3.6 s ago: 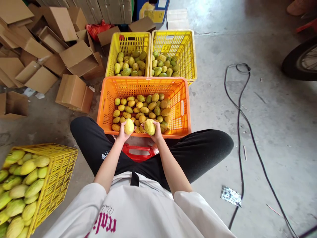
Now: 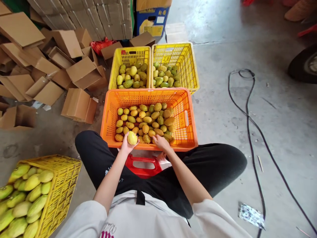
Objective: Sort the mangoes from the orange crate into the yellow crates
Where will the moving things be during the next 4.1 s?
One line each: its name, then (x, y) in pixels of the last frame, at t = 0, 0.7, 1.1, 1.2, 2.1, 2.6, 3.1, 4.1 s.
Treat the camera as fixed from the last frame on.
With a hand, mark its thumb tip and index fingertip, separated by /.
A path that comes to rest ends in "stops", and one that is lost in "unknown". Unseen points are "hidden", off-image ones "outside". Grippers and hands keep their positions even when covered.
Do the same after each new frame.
smooth pale yellow mango: (132, 138) (167, 56) (156, 64) stops
small yellow mango: hidden hidden hidden hidden hidden hidden (120, 131) (135, 128)
large brownish-yellow mango: (169, 122) (169, 122) (169, 122) (169, 122) (169, 122) (170, 122) (168, 127) (159, 126)
left hand: (129, 131)/(132, 132) (139, 66)/(148, 67) (128, 122)/(129, 120) (127, 129)/(127, 125) (132, 128)/(132, 124) (132, 131)/(132, 126) (127, 132)/(125, 128) (138, 128)/(135, 125)
right hand: (152, 132)/(153, 135) (152, 136)/(152, 135) (153, 139)/(153, 138) (154, 139)/(153, 138) (166, 127)/(166, 125) (169, 124)/(169, 117) (166, 130)/(170, 125) (159, 120)/(158, 123)

